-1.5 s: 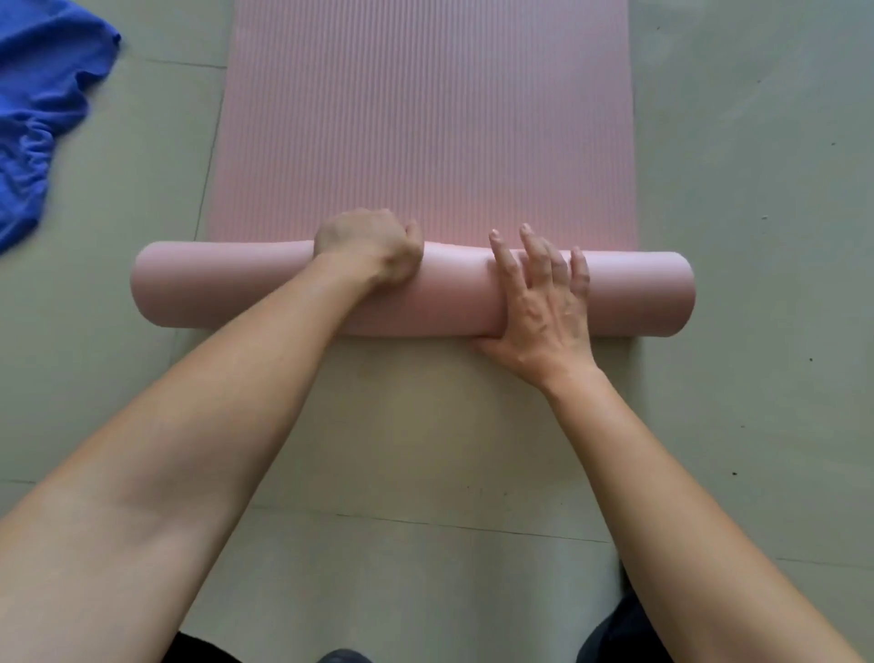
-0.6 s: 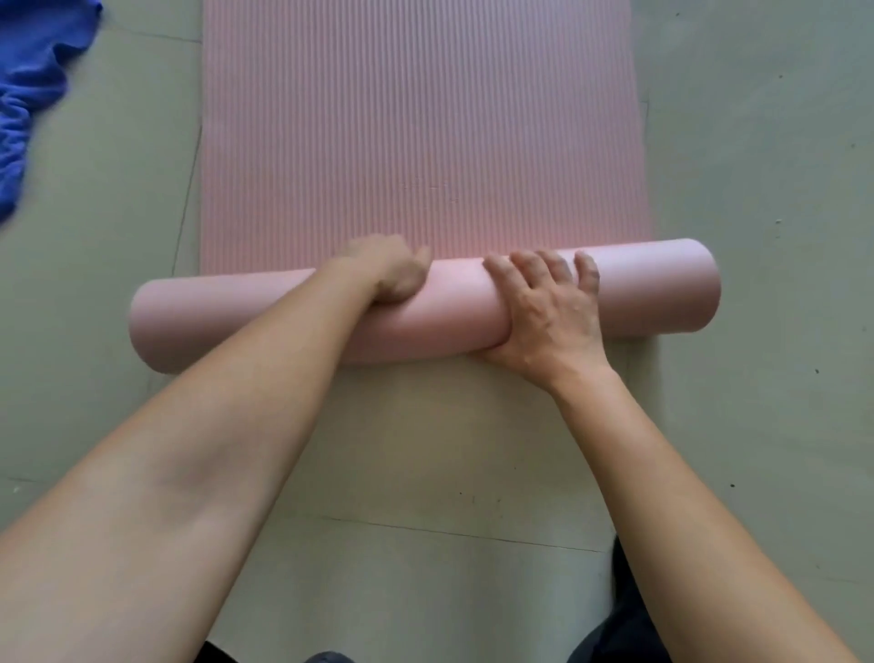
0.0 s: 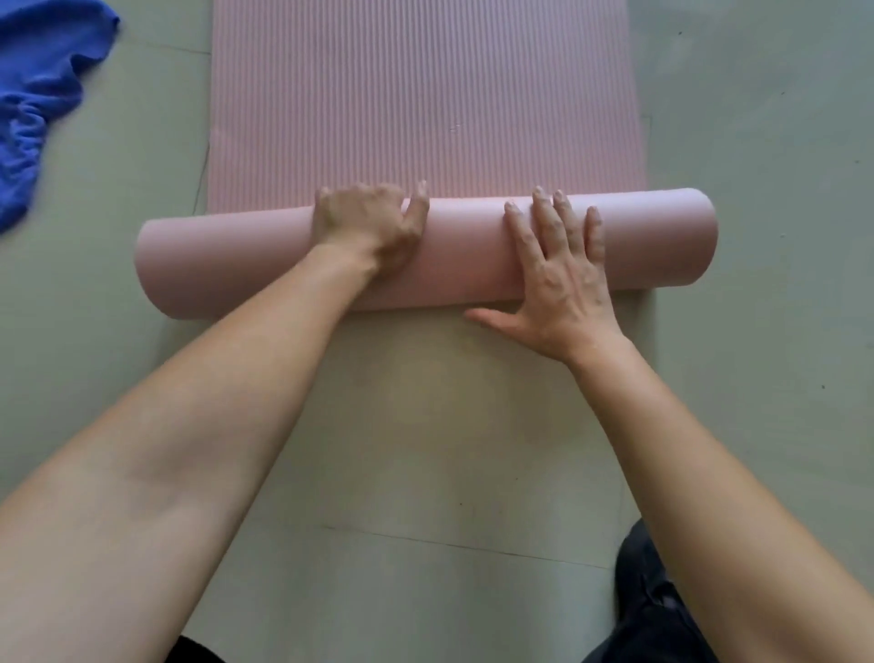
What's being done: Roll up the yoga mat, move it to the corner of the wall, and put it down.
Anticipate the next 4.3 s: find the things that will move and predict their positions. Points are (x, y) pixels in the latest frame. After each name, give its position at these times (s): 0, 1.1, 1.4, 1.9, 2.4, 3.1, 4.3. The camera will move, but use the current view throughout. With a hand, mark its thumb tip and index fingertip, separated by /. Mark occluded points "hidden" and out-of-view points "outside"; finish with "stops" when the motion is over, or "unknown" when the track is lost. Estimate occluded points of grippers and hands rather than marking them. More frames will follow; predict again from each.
pink yoga mat: (434, 249) (454, 376) (459, 322) (446, 260) (449, 217) (442, 251) (457, 183)
left hand: (423, 190)/(386, 211) (435, 316)/(402, 328) (435, 287)/(410, 284) (415, 152)/(394, 181) (441, 152)/(402, 173) (460, 175)/(413, 188) (450, 137)/(403, 142)
right hand: (470, 309)/(514, 205) (516, 434)/(507, 327) (525, 278)/(569, 203) (506, 278)/(537, 216) (530, 249)/(560, 199) (537, 262)/(562, 215) (498, 266)/(561, 157)

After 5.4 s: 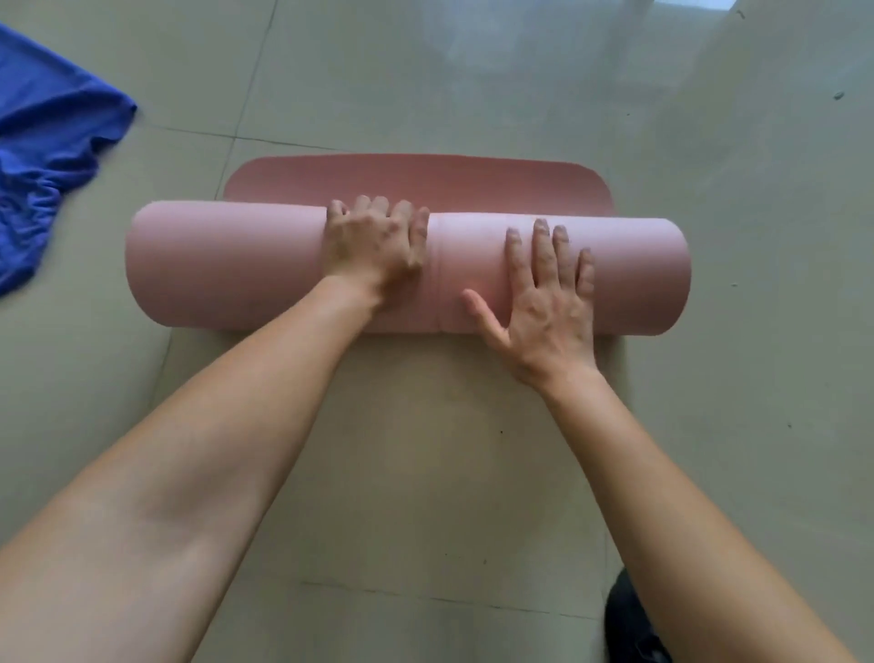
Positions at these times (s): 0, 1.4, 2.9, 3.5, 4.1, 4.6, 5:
pink yoga mat: (429, 268) (431, 236) hidden hidden hidden hidden hidden
left hand: (417, 213)/(397, 224) (448, 283)/(419, 187) unknown
right hand: (476, 290)/(517, 234) (588, 193)/(575, 214) unknown

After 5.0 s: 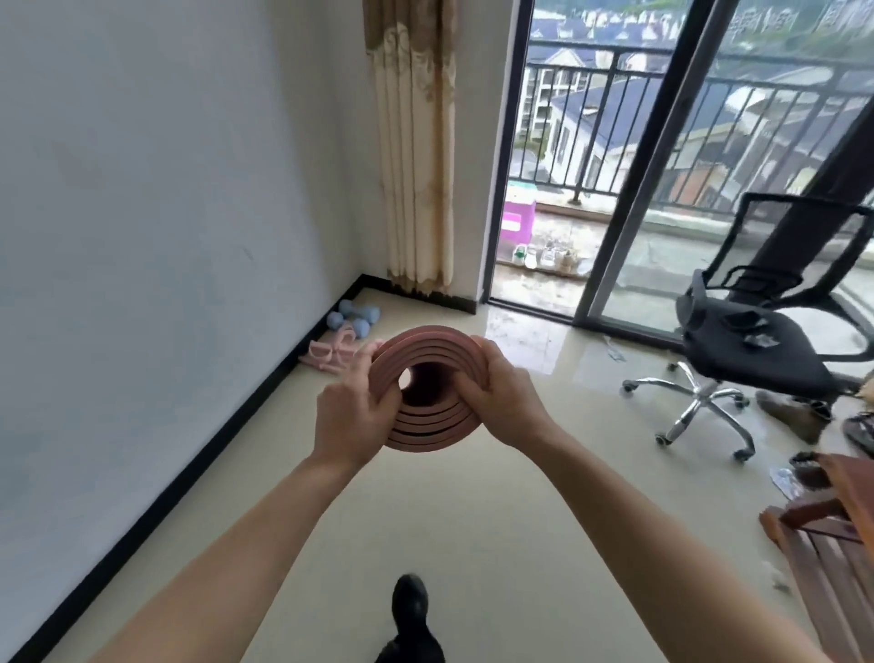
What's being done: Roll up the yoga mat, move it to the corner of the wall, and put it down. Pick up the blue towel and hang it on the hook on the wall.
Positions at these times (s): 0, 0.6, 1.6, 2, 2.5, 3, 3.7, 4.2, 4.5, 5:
pink yoga mat: (427, 388) (419, 204) (363, 193) (361, 219) (355, 223) (355, 214) (368, 140) hidden hidden hidden
left hand: (397, 380)/(384, 334) (405, 194)/(397, 176) (354, 183)/(344, 180) (351, 211)/(339, 209) (342, 215)/(342, 219) (337, 205)/(342, 208) (297, 114)/(278, 106) (306, 157)/(282, 149) (320, 219)/(302, 221) (23, 382)/outside
right hand: (457, 371)/(458, 340) (433, 194)/(434, 184) (366, 179)/(368, 178) (361, 204)/(362, 207) (359, 209)/(360, 213) (364, 201)/(364, 206) (317, 112)/(310, 101) (277, 152)/(248, 125) (271, 219)/(229, 192) outside

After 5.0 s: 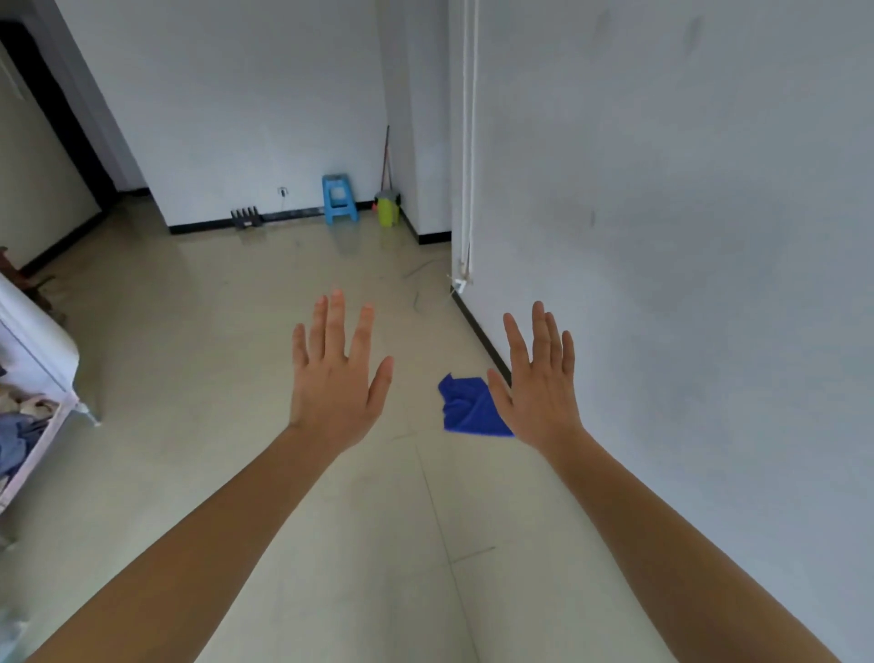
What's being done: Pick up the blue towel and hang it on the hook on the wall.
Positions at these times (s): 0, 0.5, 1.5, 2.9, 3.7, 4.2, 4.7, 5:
blue towel: (471, 407) (471, 407) (471, 407) (471, 375) (456, 258) (472, 275) (495, 399) (525, 555)
left hand: (386, 356)/(361, 308) (348, 268)/(338, 244) (438, 279)/(445, 267) (464, 354)/(464, 359) (470, 211)/(472, 212) (471, 215)/(471, 217) (524, 305)/(528, 315) (619, 450)/(621, 462)
right hand: (495, 370)/(516, 317) (425, 282)/(432, 249) (480, 292)/(490, 286) (455, 374)/(468, 380) (467, 237)/(468, 241) (466, 246)/(468, 253) (481, 359)/(475, 367) (578, 553)/(594, 567)

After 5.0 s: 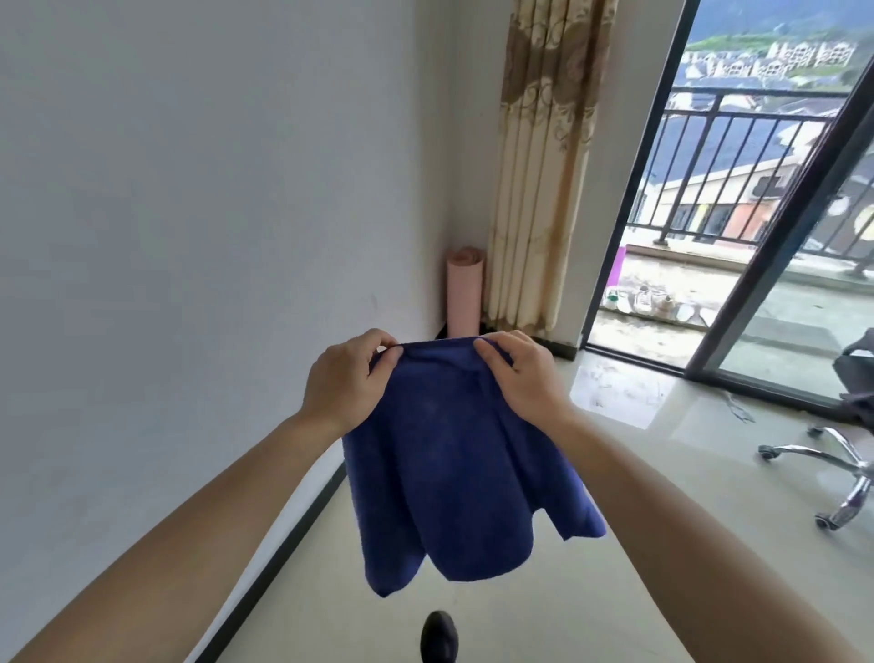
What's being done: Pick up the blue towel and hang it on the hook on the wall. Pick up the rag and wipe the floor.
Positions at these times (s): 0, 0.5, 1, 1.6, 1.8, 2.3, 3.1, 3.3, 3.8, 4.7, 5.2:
blue towel: (453, 458) (505, 266) (530, 195) (459, 106) (451, 79) (449, 76) (455, 77) (455, 77) hidden hidden hidden
left hand: (395, 348)/(396, 353) (505, 210)/(498, 220) (509, 145)/(505, 149) (454, 48)/(455, 49) (447, 8)/(445, 8) (435, 14)/(433, 15) (438, 133)/(424, 121) (443, 140)/(428, 126) (554, 199)/(559, 184) unknown
right hand: (482, 342)/(473, 346) (567, 198)/(559, 204) (537, 137)/(537, 143) (479, 54)/(480, 56) (469, 20)/(468, 20) (451, 16)/(444, 4) (444, 121)/(439, 104) (436, 131)/(427, 112) (473, 191)/(451, 160) unknown

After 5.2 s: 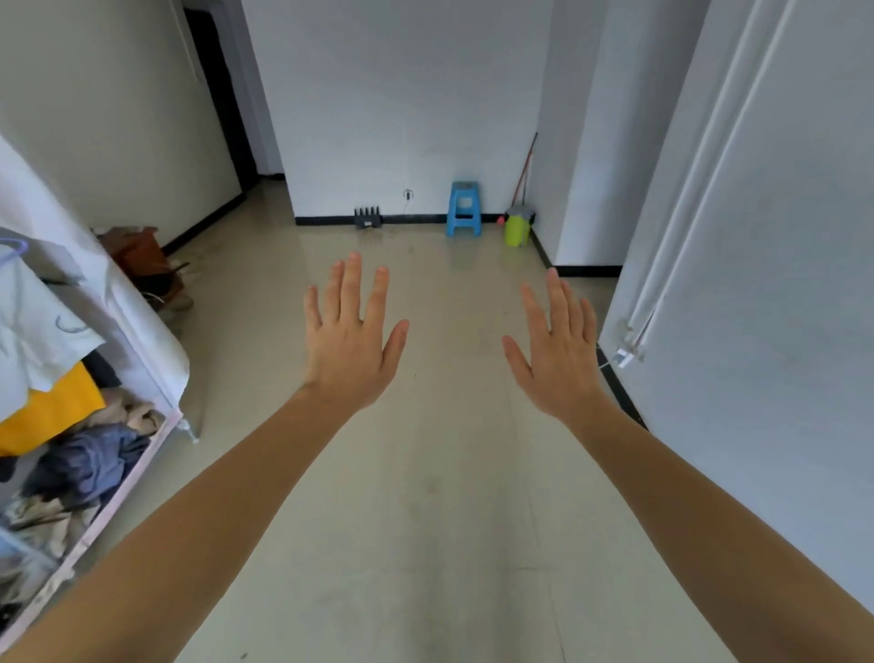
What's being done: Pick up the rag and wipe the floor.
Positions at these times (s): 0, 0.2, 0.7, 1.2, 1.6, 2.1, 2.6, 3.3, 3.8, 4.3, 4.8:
brown rag: hidden hidden (465, 187) (465, 187) (465, 187) (465, 187) (465, 187) (465, 187) (465, 187) (465, 187) (476, 166)
left hand: (400, 321)/(376, 275) (426, 265)/(412, 230) (425, 175)/(414, 156) (420, 150)/(414, 137) (442, 142)/(437, 133) (435, 135)/(430, 128) (447, 124)/(444, 119) (453, 132)/(450, 131) (453, 156)/(452, 157) (453, 189)/(455, 189) (463, 170)/(465, 170)
right hand: (511, 337)/(531, 288) (503, 284)/(520, 249) (471, 190)/(482, 170) (457, 157)/(465, 144) (472, 146)/(480, 136) (461, 139)/(465, 129) (468, 129)/(473, 122) (470, 136)/(474, 130) (469, 160)/(473, 160) (467, 189)/(468, 189) (480, 166)/(480, 167)

